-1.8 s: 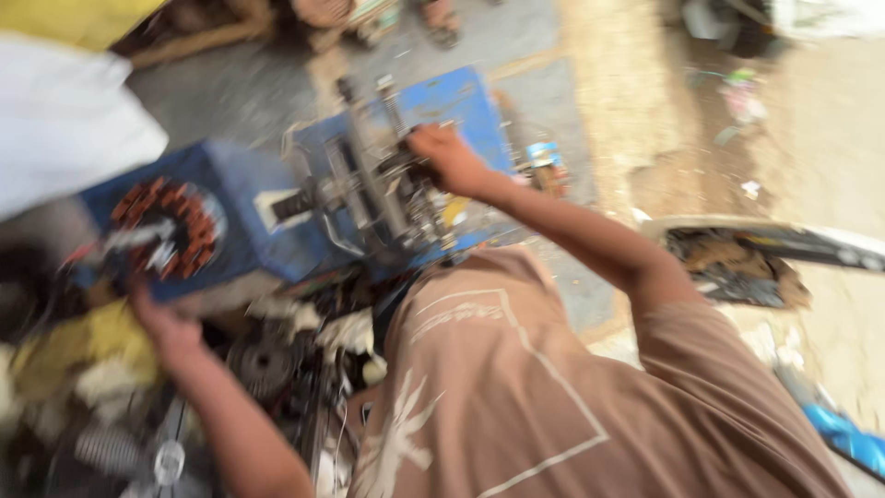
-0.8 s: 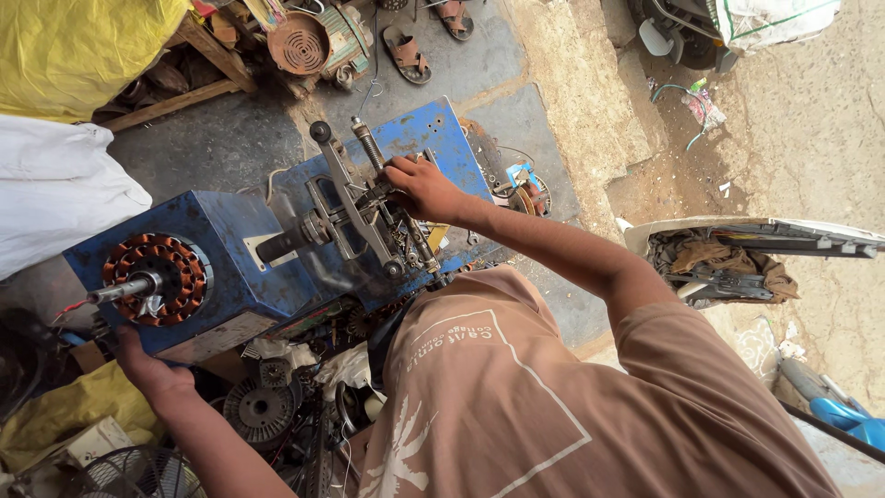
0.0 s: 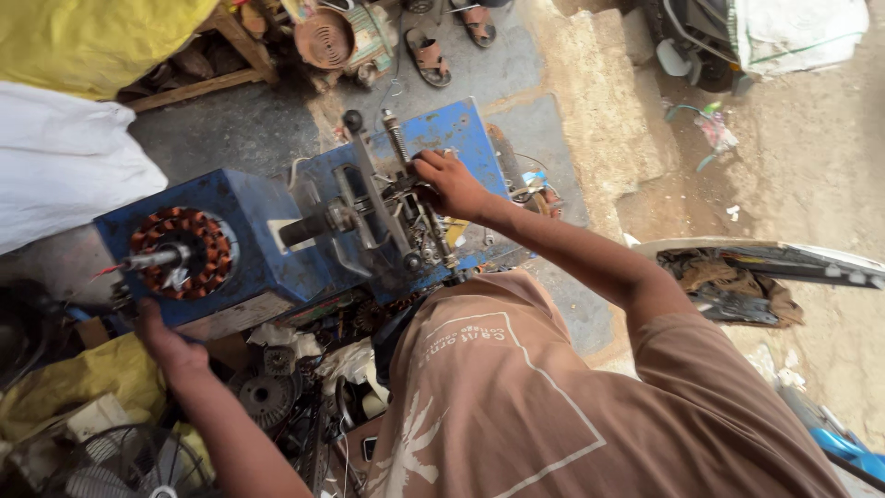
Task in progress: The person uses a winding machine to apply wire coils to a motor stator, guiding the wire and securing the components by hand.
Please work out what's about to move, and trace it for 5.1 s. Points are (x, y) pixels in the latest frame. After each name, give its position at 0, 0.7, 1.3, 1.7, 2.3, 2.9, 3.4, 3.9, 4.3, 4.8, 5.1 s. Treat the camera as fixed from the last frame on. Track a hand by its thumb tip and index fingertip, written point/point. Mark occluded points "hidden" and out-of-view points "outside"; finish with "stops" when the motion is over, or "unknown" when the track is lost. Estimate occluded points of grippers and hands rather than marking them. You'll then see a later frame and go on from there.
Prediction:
left hand: (147, 303)/(149, 289) (175, 291)/(191, 290) (174, 291)/(186, 289) (174, 291)/(184, 289) (173, 292)/(182, 286) (174, 295)/(178, 285) (173, 295)/(176, 284) (172, 296)/(175, 284) (173, 295)/(178, 283) (172, 295)/(180, 290) (170, 294)/(180, 292)

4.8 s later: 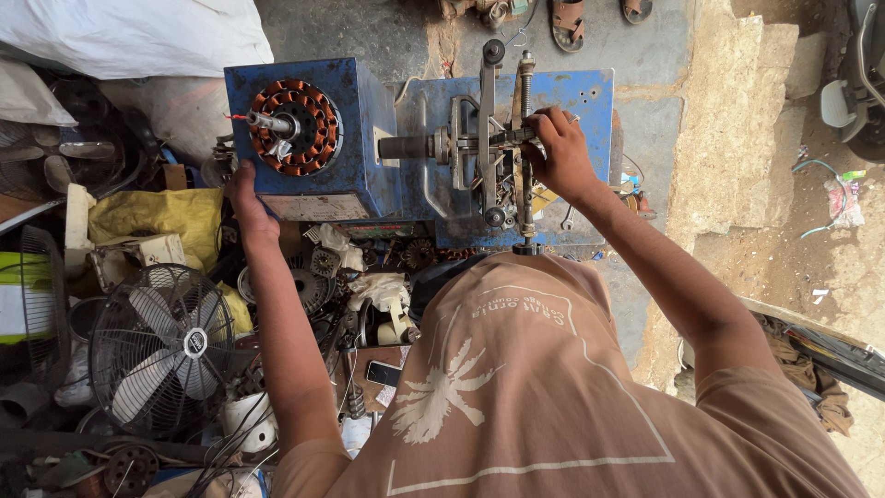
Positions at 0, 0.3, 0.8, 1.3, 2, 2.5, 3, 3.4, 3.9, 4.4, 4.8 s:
right hand: (527, 147)/(528, 122) (526, 147)/(529, 122) (527, 147)/(529, 122) (526, 146)/(529, 121) (526, 146)/(529, 121) (525, 146)/(527, 123) (526, 145)/(527, 121) (526, 145)/(528, 120) (528, 144)/(527, 117) (575, 76)/(547, 85) (551, 96)/(544, 96)

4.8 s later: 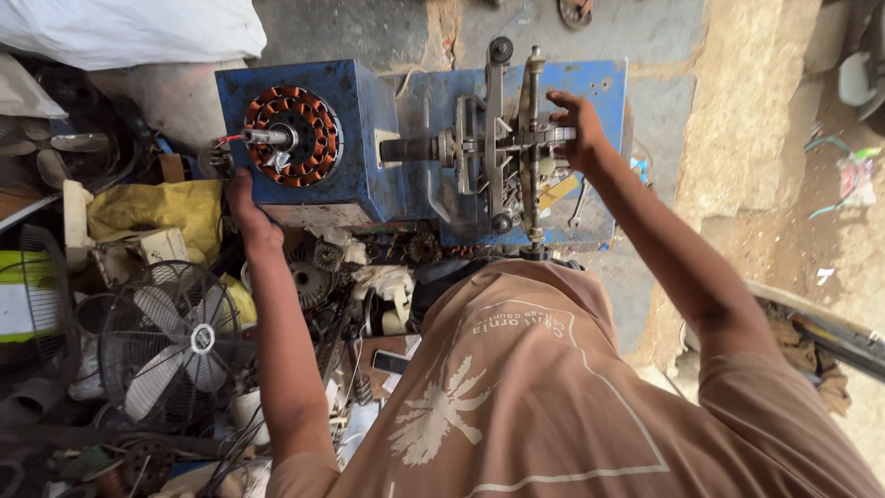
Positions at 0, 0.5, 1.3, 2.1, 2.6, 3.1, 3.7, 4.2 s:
small steel motor stator being wound: (538, 137) (534, 143) (559, 145) (564, 134) (562, 130) (566, 127) (560, 131) (554, 139)
left hand: (238, 175)/(247, 161) (241, 173)/(251, 162) (610, 153)/(595, 138) (543, 118)/(535, 123) (554, 115)/(550, 109) (556, 117)/(552, 112) (553, 107)/(546, 99) (530, 169)/(530, 156)
right hand: (559, 96)/(551, 94) (557, 104)/(548, 106) (546, 148)/(570, 132) (604, 130)/(594, 124) (600, 138)/(606, 132) (566, 139)/(600, 135) (576, 130)/(579, 120) (557, 121)/(558, 127)

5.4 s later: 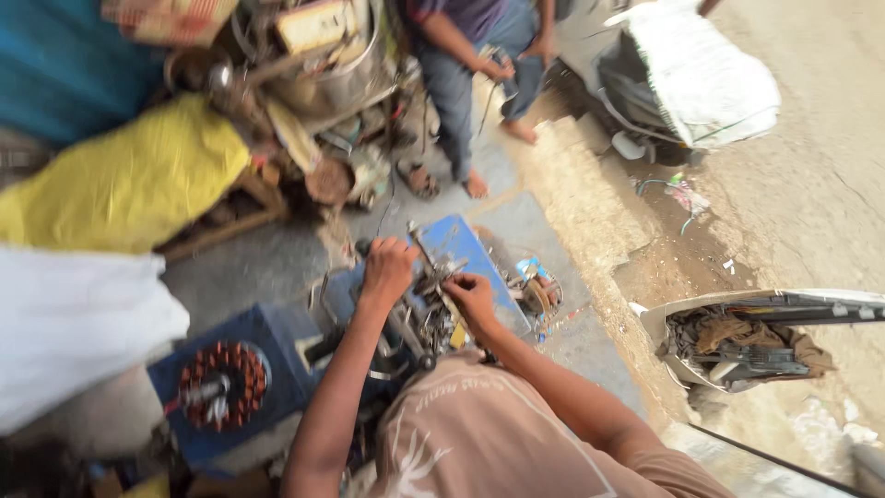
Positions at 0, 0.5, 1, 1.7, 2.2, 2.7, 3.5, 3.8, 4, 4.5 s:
small steel motor stator being wound: (445, 282) (435, 286) (448, 279) (423, 283) (418, 283) (433, 281) stops
left hand: (406, 260)/(412, 259) (396, 257)/(393, 262) (396, 242)/(408, 231) (387, 237)/(398, 224) (382, 244)/(383, 230) (139, 444)/(151, 424) (325, 418)/(329, 418) (340, 392)/(368, 380) (361, 411)/(368, 408) (373, 401)/(372, 395)
right hand: (451, 287)/(450, 287) (449, 277)/(449, 272) (449, 288)/(454, 269) (421, 273)/(417, 280) (416, 272)/(415, 272) (438, 221)/(431, 243) (416, 240)/(422, 259) (413, 245)/(419, 254) stops

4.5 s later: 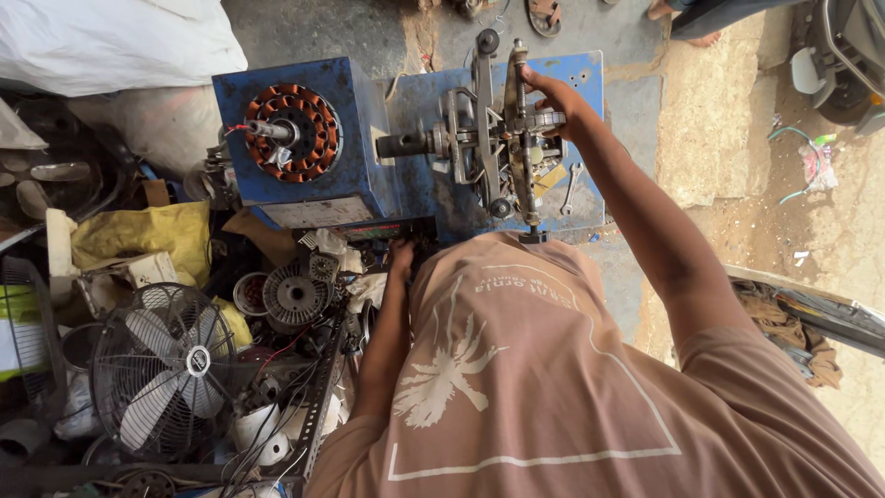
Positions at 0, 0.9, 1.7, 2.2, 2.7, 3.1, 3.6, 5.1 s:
left hand: (418, 229)/(418, 223) (240, 165)/(236, 156) (247, 172)/(252, 156) (237, 168)/(243, 157) (235, 172)/(242, 160) (238, 175)/(241, 166) stops
right hand: (529, 70)/(525, 89) (524, 75)/(524, 77) (524, 101)/(519, 72) (522, 70)/(519, 78) (525, 80)/(523, 86) stops

